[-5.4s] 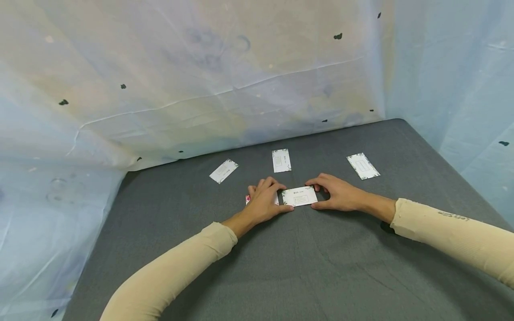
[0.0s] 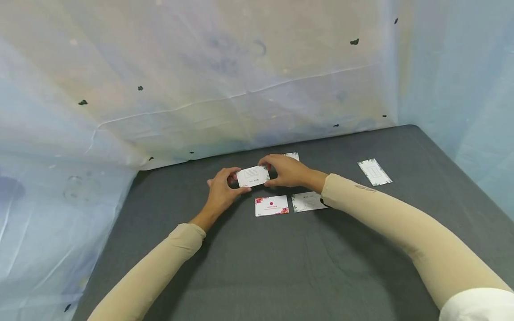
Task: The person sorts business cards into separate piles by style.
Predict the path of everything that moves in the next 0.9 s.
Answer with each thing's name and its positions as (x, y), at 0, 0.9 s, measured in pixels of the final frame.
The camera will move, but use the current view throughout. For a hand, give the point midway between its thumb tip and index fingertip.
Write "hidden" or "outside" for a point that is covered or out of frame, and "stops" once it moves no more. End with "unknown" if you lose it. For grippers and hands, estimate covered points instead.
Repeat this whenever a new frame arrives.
white business card with green trim: (253, 177) (266, 187)
left hand: (243, 180) (256, 190)
right hand: (258, 175) (272, 186)

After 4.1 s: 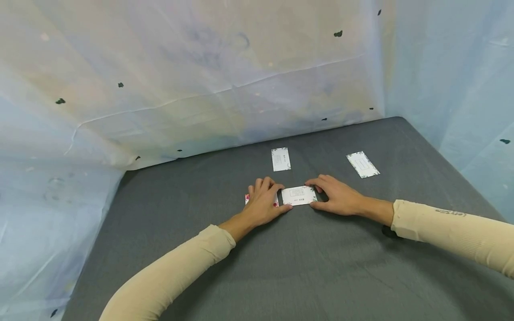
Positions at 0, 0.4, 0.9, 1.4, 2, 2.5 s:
right hand: (305, 196) (305, 196) (305, 195) (320, 183) (361, 170) (363, 171)

